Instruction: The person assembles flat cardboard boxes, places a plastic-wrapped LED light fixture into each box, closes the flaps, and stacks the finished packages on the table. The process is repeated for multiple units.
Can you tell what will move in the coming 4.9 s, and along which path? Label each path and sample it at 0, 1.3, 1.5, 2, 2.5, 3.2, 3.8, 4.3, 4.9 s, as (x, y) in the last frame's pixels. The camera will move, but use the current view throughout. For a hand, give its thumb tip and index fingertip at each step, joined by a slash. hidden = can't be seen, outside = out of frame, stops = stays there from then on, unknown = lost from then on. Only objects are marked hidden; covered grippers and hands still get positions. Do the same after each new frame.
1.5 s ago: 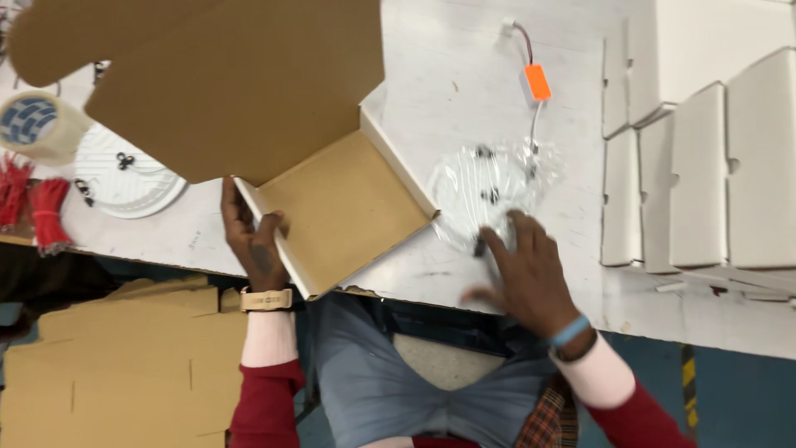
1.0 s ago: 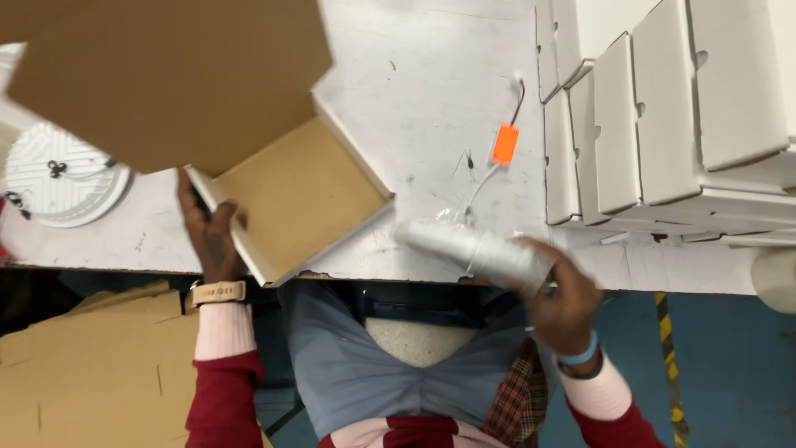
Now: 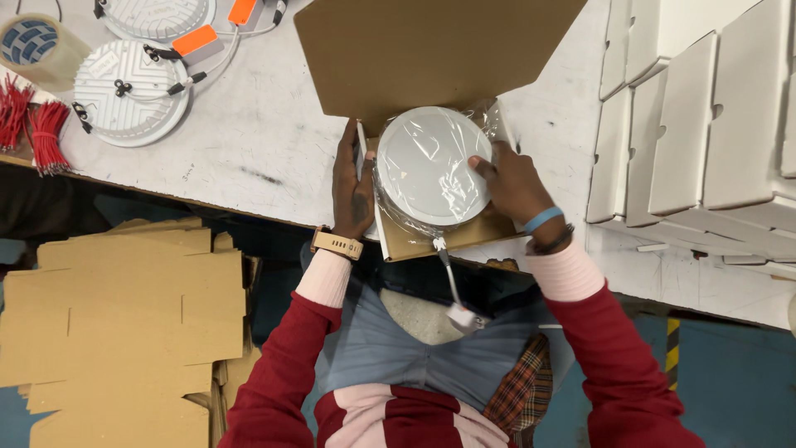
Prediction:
white cardboard box: (442, 193) (434, 184) (422, 173) (418, 167) (420, 168) (424, 162) (417, 163) (422, 170) (417, 154)
plastic-wrapped round LED light: (434, 167) (438, 180) (425, 168) (417, 164) (417, 168) (419, 164) (415, 163) (417, 168) (410, 157)
left hand: (369, 152)/(353, 122) (478, 222)/(489, 161) (475, 208)/(480, 156) (470, 202)/(480, 167) (487, 233)/(484, 194) (454, 224)/(467, 214) (449, 223)/(463, 212) (449, 226)/(462, 215) outside
right hand: (475, 162)/(491, 150) (541, 203)/(630, 167) (499, 172)/(526, 159) (495, 187)/(518, 177) (499, 196)/(502, 186) (489, 110)/(503, 89) (475, 114)/(484, 102) (472, 140)/(466, 128) outside

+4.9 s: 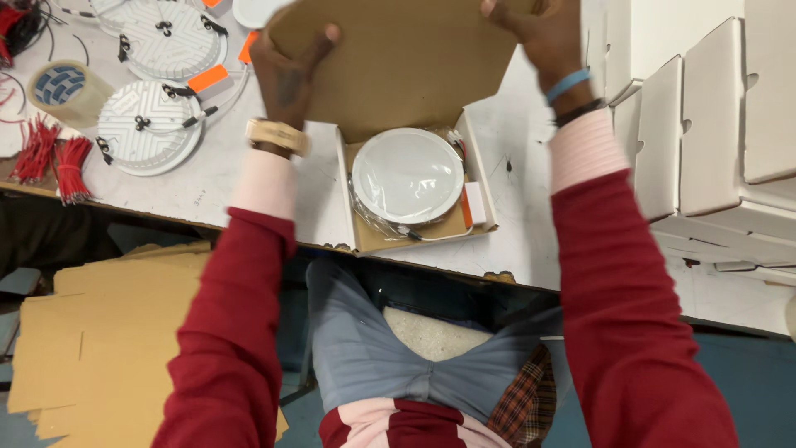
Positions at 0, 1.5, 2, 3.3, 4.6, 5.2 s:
white cardboard box: (413, 174) (433, 213) (439, 198) (438, 213) (438, 221) (458, 247)
left hand: (334, 31)/(307, 3) (374, 280)/(378, 230) (421, 309)/(403, 322) (454, 248)/(462, 230) (359, 315)/(354, 296) (397, 267)/(409, 260)
right hand: (490, 3)/(498, 0) (493, 250)/(496, 220) (528, 183)/(517, 166) (501, 241)/(505, 204) (491, 275)/(500, 232) (516, 291)/(531, 262)

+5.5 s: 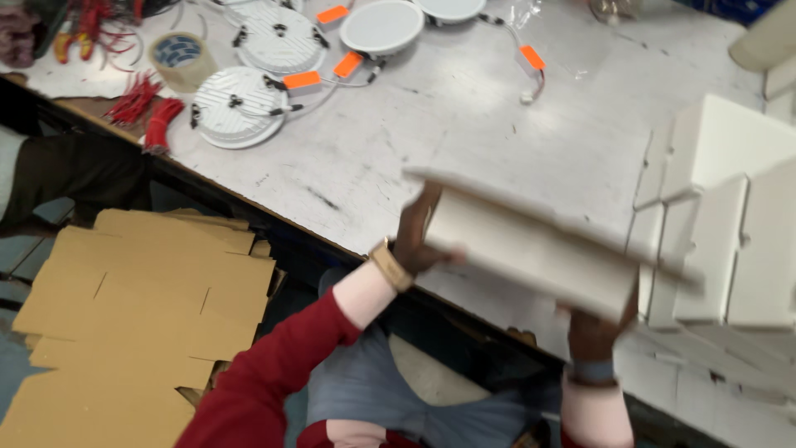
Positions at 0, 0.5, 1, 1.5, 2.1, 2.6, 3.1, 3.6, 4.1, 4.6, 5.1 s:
white cardboard box: (535, 249) (530, 207) (528, 206) (534, 202) (532, 198) (537, 186) (531, 176) (535, 188) (760, 116) (763, 135) (763, 135)
left hand: (468, 261)/(466, 195) (480, 177)/(471, 145) (448, 154)/(442, 113) (455, 148)/(451, 128) (467, 144)/(468, 113) (482, 195)/(513, 123) (484, 178)/(485, 161) (476, 183)/(473, 165) (430, 223)/(424, 216) (424, 217)/(422, 215) (421, 216)/(418, 215)
right hand: (584, 285)/(597, 265) (644, 239)/(612, 211) (637, 221)/(633, 189) (647, 207)/(672, 175) (641, 194)/(656, 185) (572, 234)/(613, 169) (567, 215)/(588, 197) (543, 221)/(612, 169) (667, 64)/(648, 45) (680, 135)/(686, 122) (681, 159)/(711, 139)

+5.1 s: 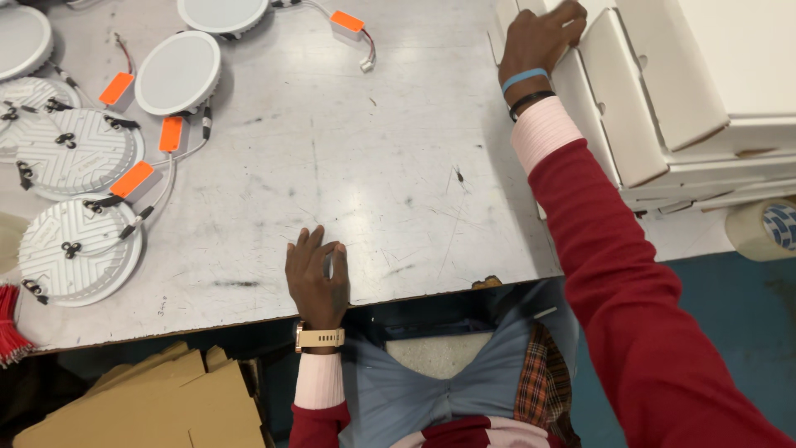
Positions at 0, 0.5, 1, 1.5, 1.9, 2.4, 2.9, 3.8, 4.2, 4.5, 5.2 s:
white cardboard box: (155, 411) (155, 411) (155, 411) outside outside (252, 409) (354, 347) (418, 254) (393, 285) (412, 360) (375, 286)
left hand: (339, 246)/(336, 245) (339, 247)/(337, 247) (236, 375)/(215, 377) outside outside outside (408, 412)/(405, 384) (350, 380)/(340, 349) (325, 333)/(335, 325) (366, 348)/(316, 314) (354, 332)/(301, 294)
right hand: (528, 61)/(542, 32) (443, 142)/(457, 111) (413, 251)/(409, 205) (413, 249)/(410, 203) (415, 246)/(411, 207) (430, 258)/(418, 225) (490, 287)/(480, 270) (501, 270)/(505, 248) (475, 300)/(479, 275) (485, 363)/(454, 251) (474, 251)/(453, 239)

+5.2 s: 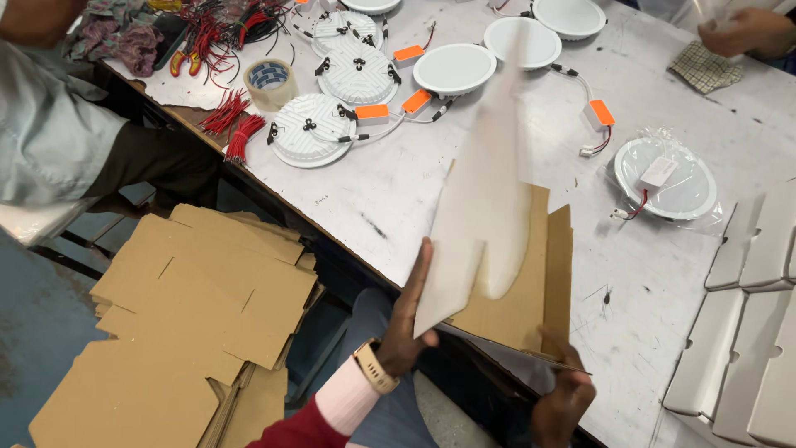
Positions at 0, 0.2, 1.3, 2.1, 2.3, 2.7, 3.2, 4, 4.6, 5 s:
white cardboard box: (498, 280) (503, 269) (456, 283) (537, 263) (502, 251) (483, 243) (491, 250) (485, 250) stops
left hand: (427, 320)/(415, 261) (449, 288)/(422, 240) (423, 314)/(401, 289) (447, 287)/(444, 238) (477, 351)/(474, 326) (451, 295)/(432, 289) (440, 335)/(447, 289) (421, 272)/(414, 235) (506, 335)/(495, 291) (514, 320)/(493, 306)
right hand: (570, 358)/(556, 334) (554, 326)/(565, 316) (427, 340)/(430, 312) (545, 330)/(556, 306) (497, 352)/(511, 322) (481, 402)/(473, 391) (526, 308)/(547, 324) (533, 334)/(545, 339) (541, 300)/(554, 301) (525, 314)/(550, 307)

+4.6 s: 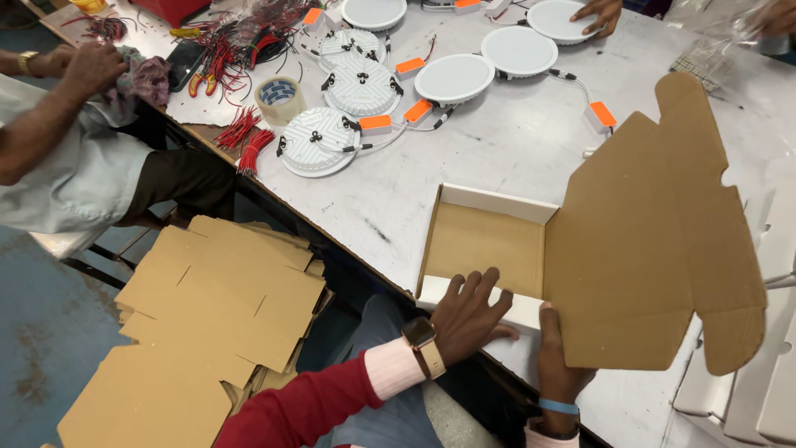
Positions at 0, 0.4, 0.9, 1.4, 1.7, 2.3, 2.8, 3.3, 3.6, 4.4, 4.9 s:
white cardboard box: (488, 249) (489, 254) (486, 286) (487, 271) (489, 267) (491, 250) (491, 252) (492, 254) (491, 257) (488, 267) (488, 263)
plastic-wrapped round LED light: (645, 173) (645, 173) (645, 173) (645, 173) (645, 173) (645, 173) (613, 215) (539, 231) (476, 220) (484, 257) (485, 261)
left hand: (514, 341)/(502, 298) (522, 327)/(501, 313) (445, 256)/(424, 214) (439, 210)/(432, 197) (448, 215)/(440, 186) (440, 206)/(428, 180) (434, 207)/(425, 177) (435, 209)/(426, 179) (442, 209)/(435, 184) (437, 219)/(438, 200) (437, 216)/(426, 193)
right hand: (548, 306)/(561, 307) (532, 320)/(558, 314) (545, 299)/(557, 285) (539, 283)/(560, 245) (539, 281)/(565, 248) (663, 193)/(689, 176) (671, 215)/(682, 225) (672, 255)/(676, 240) (563, 250)/(569, 239) (476, 225)/(474, 199) (487, 213)/(476, 208)

